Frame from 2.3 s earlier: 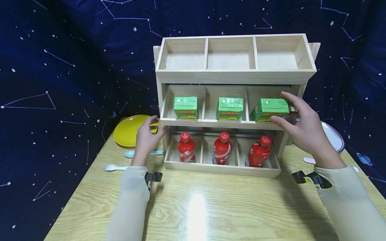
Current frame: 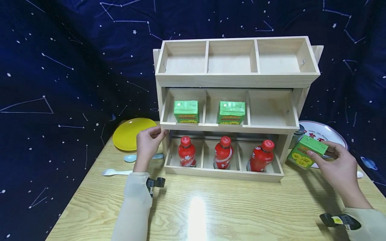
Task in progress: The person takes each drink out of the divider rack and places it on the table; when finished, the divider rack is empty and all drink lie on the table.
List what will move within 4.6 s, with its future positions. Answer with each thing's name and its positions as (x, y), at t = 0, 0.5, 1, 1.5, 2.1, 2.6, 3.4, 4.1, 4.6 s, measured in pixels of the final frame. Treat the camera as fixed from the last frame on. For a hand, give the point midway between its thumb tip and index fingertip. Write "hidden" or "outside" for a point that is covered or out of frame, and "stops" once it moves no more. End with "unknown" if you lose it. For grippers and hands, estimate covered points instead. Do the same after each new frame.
green drink carton: (306, 152) (297, 152) stops
green drink carton: (231, 113) (231, 113) (231, 113) (231, 113) (231, 113) (231, 113) (239, 110) (293, 137) (317, 159)
right hand: (319, 146) (307, 147) (311, 146) (316, 140) (270, 123) (238, 111) (246, 104) (305, 126) (328, 151)

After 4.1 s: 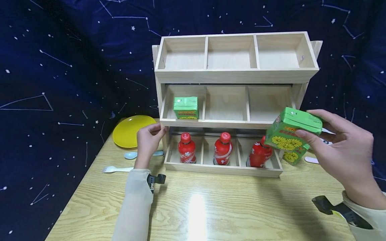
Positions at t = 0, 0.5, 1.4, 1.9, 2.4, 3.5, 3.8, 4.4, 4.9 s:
green drink carton: (293, 132) (316, 154) (301, 163) stops
green drink carton: (186, 108) (186, 108) (186, 108) (186, 108) (186, 108) (186, 108) (186, 108) (186, 108) (194, 99)
right hand: (304, 122) (327, 146) (311, 156) (310, 157) (316, 155) (237, 127) (211, 113) (191, 107) (197, 97)

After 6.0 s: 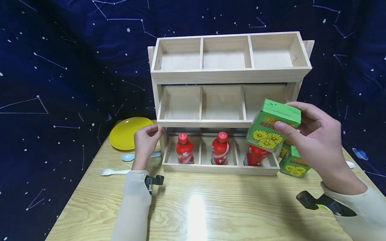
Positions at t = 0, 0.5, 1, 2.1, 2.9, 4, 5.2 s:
green drink carton: (273, 125) (335, 149) (349, 163) (323, 162) (325, 157) stops
red drink bottle: (256, 155) (256, 155) (256, 155) (256, 155) (256, 155) (261, 147) (311, 178)
right hand: (284, 116) (348, 139) (362, 154) (328, 159) (302, 149) (272, 135) (326, 165)

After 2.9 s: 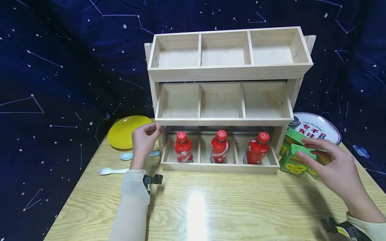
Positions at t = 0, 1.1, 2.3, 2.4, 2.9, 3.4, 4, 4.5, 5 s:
red drink bottle: (257, 149) (261, 146) (312, 178) (312, 178) (319, 182) stops
right hand: (302, 147) (272, 133) (326, 164) (327, 164) (324, 162) (292, 158) (237, 143) (222, 137) (223, 137)

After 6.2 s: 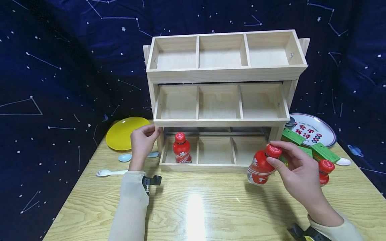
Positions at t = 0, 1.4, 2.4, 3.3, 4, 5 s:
red drink bottle: (263, 165) (278, 173) stops
red drink bottle: (182, 149) (182, 149) (182, 149) (182, 148) (185, 146) (232, 166)
right hand: (273, 151) (287, 161) (229, 150) (181, 138) (184, 135) (235, 153)

